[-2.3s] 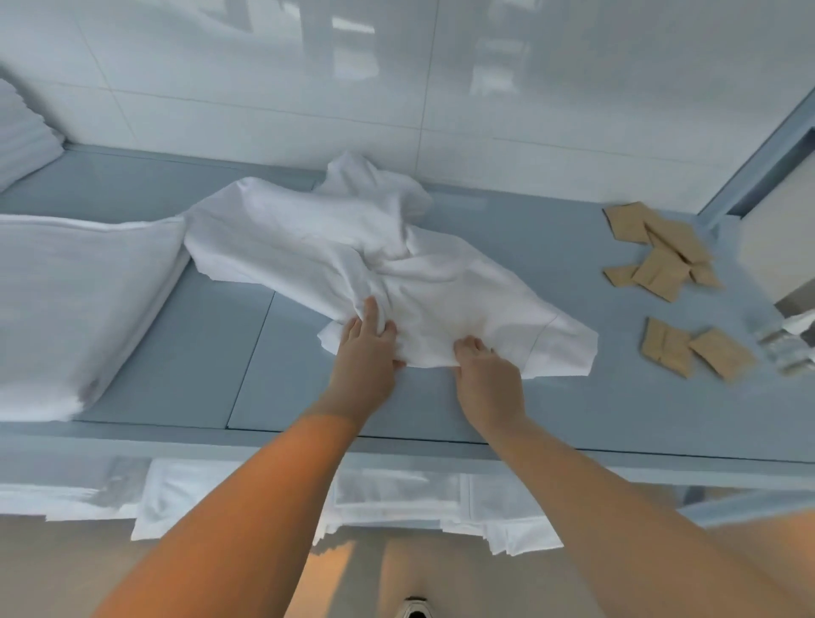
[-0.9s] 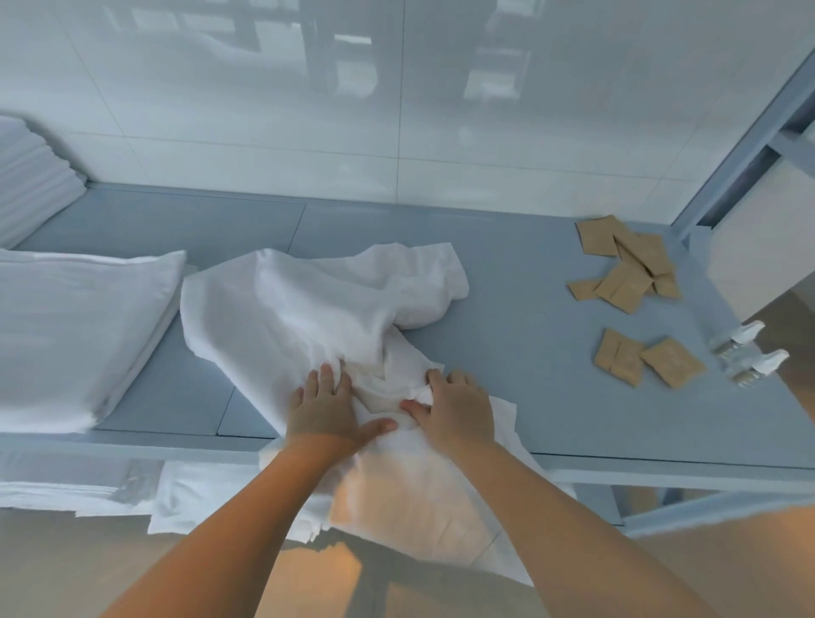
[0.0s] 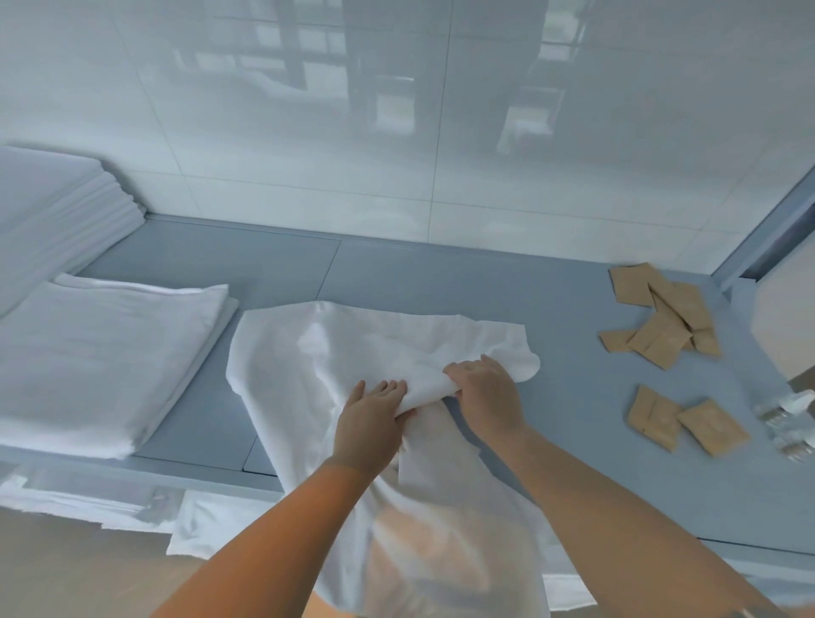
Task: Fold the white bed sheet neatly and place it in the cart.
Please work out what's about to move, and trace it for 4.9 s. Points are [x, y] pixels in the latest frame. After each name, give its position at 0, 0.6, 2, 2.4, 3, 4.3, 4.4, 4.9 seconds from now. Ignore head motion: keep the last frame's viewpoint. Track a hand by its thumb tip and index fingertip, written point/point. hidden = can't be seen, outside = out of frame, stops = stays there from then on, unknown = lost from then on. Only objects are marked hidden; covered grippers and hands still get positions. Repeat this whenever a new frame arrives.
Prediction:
white bed sheet: [382, 427] [417, 435] [402, 431] [388, 427] outside [370, 406] [377, 394] [393, 391]
left hand: [405, 398]/[404, 375] [414, 398]/[405, 378] [357, 345]/[342, 333] [294, 322]/[267, 314] [74, 415]/[11, 403] [222, 251]/[189, 237] [242, 243]/[205, 233] [323, 290]/[313, 285]
right hand: [457, 384]/[450, 376] [530, 404]/[518, 395] [477, 341]/[500, 337] [511, 321]/[556, 325] [600, 578]/[730, 536] [476, 269]/[530, 246] [468, 259]/[517, 238] [450, 307]/[473, 303]

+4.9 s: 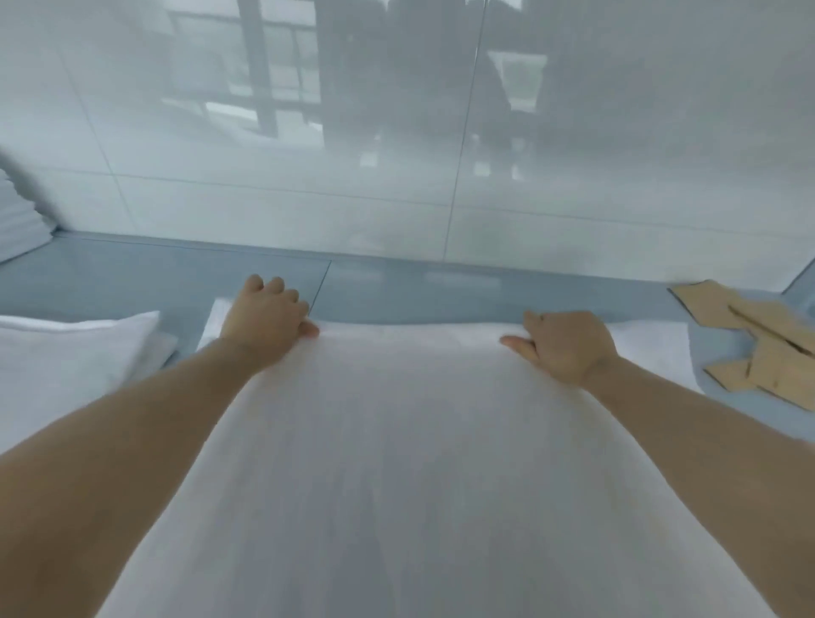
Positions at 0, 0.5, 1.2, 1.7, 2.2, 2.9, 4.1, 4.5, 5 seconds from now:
white bed sheet: [427, 471] [432, 491] [443, 497] [424, 425] [426, 417] [416, 402] [429, 443] [439, 473] [424, 507]
left hand: [312, 318]/[296, 312] [446, 420]/[418, 362] [441, 372]/[420, 328] [425, 331]/[410, 299] [426, 331]/[410, 299] [425, 312]/[411, 285] [415, 356]/[403, 320] [400, 367]/[390, 336] [270, 410]/[258, 368]
right hand: [506, 334]/[533, 329] [489, 361]/[492, 324] [475, 391]/[485, 358] [435, 317]/[431, 296] [476, 310]/[481, 291] [445, 313]/[454, 293] [440, 351]/[440, 322] [524, 371]/[539, 348] [412, 422]/[424, 379]

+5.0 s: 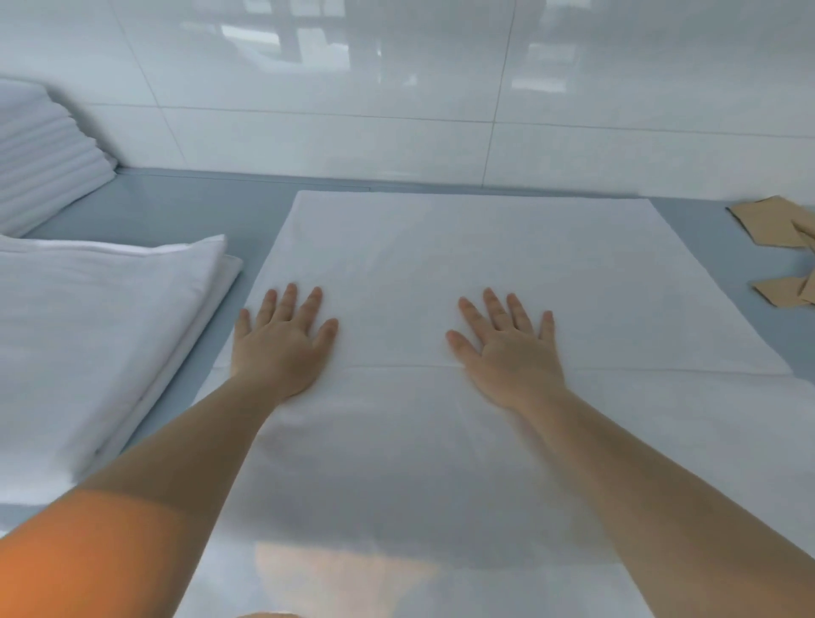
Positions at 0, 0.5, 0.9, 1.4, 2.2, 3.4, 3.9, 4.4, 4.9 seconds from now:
white bed sheet: [465, 401] [489, 398] [487, 410] [487, 406] [492, 395] [485, 400] [479, 420] [483, 399] [494, 390]
left hand: [329, 319]/[315, 285] [414, 368]/[403, 324] [424, 372]/[404, 326] [427, 365]/[402, 319] [465, 387]/[448, 332] [315, 430]/[297, 381] [391, 467]/[370, 396] [405, 388]/[382, 336] [408, 374]/[388, 323]
right hand: [454, 331]/[465, 294] [408, 341]/[401, 311] [621, 359]/[638, 324] [529, 378]/[552, 337] [521, 344]/[545, 309] [655, 459]/[683, 418] [530, 482]/[551, 417] [522, 391]/[539, 348] [562, 414]/[577, 366]

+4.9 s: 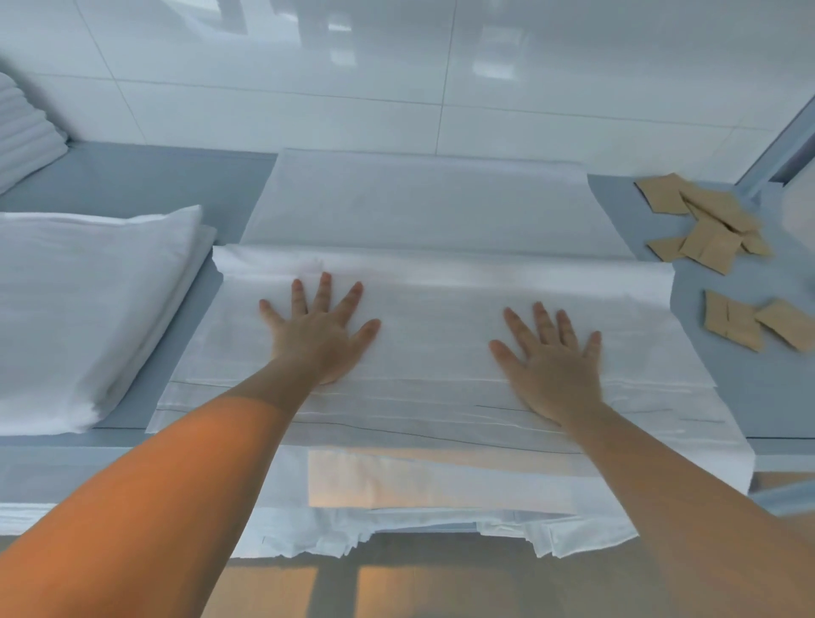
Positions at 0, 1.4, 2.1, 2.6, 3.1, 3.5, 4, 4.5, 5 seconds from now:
white bed sheet: [446, 329] [445, 294] [449, 295] [455, 315] [454, 313] [454, 316] [454, 345] [458, 406] outside
left hand: [375, 319]/[356, 280] [398, 307]/[396, 278] [316, 327]/[311, 296] [331, 496]/[348, 366] [307, 434]/[352, 382] [274, 416]/[347, 370] [261, 467]/[320, 411] [217, 605]/[269, 563] outside
right hand: [497, 342]/[510, 308] [436, 311]/[451, 280] [537, 335]/[546, 305] [537, 474]/[533, 362] [566, 440]/[529, 380] [595, 429]/[529, 385] [610, 485]/[547, 434] [676, 589]/[621, 533] outside

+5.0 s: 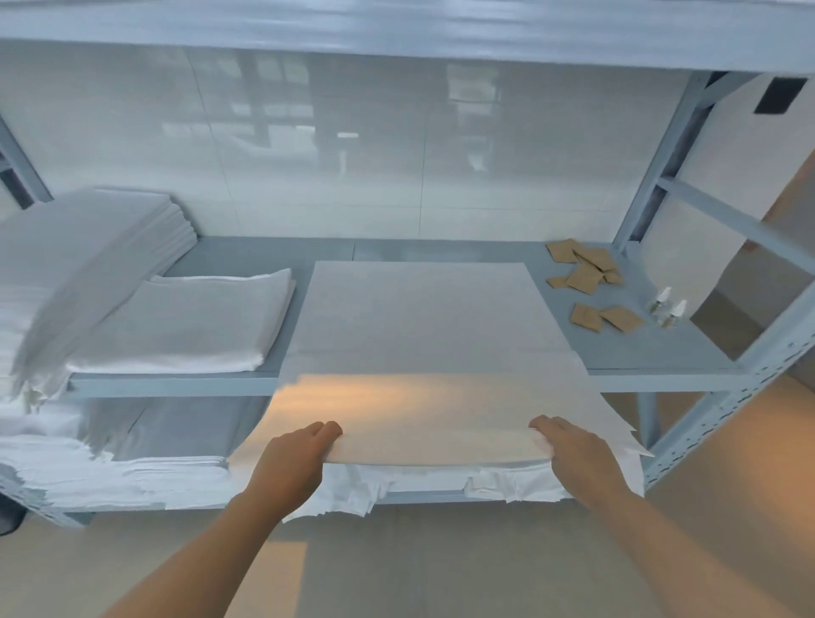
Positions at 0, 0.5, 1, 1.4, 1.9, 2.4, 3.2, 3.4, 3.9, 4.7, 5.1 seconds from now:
white bed sheet: [433, 370] [423, 400] [426, 371] [431, 336] [417, 354] [407, 353] [410, 342] [406, 337] [403, 332] [412, 342] [403, 326]
left hand: [301, 451]/[333, 432] [268, 436]/[297, 414] [304, 337]/[322, 323] [330, 277]/[348, 269] [345, 306]/[348, 305] [330, 306]/[324, 306] [326, 306]/[310, 281] [340, 311]/[338, 301] [349, 310]/[345, 294] [355, 302]/[352, 286] [422, 320]/[421, 303]
right hand: [567, 452]/[531, 427] [580, 446]/[558, 419] [564, 355]/[551, 339] [513, 278]/[509, 278] [462, 306]/[478, 305] [463, 303]/[467, 295] [354, 319]/[357, 303] [353, 317]/[354, 300] [358, 308]/[354, 294] [445, 327]/[456, 313] [444, 311]/[453, 298]

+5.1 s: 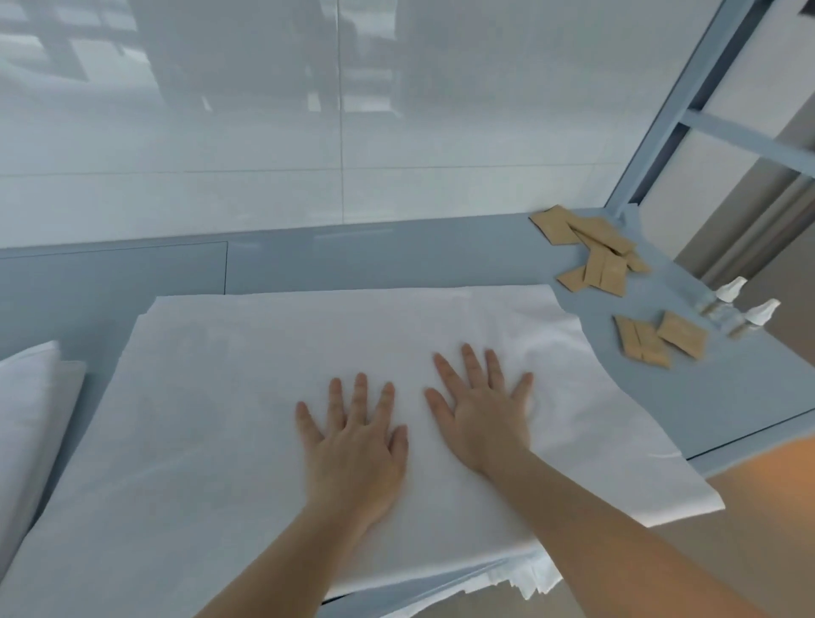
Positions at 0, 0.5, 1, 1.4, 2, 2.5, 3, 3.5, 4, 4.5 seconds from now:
white bed sheet: [357, 433] [358, 394] [385, 380] [380, 366] [375, 404] [368, 417] [373, 412] [370, 401] [346, 400] [378, 397]
left hand: [397, 420]/[385, 374] [405, 379]/[381, 338] [392, 510]/[395, 432] [301, 436]/[337, 369] [179, 568]/[239, 468] [123, 605]/[205, 497] [263, 527]/[239, 463] [208, 462]/[169, 423] [223, 462]/[141, 439] [447, 514]/[394, 431]
right hand: [434, 386]/[442, 348] [511, 324]/[515, 304] [458, 476]/[429, 417] [491, 400]/[448, 353] [497, 460]/[443, 418] [381, 516]/[298, 483] [334, 468]/[327, 416] [218, 452]/[190, 421] [254, 349]/[258, 318] [457, 500]/[429, 425]

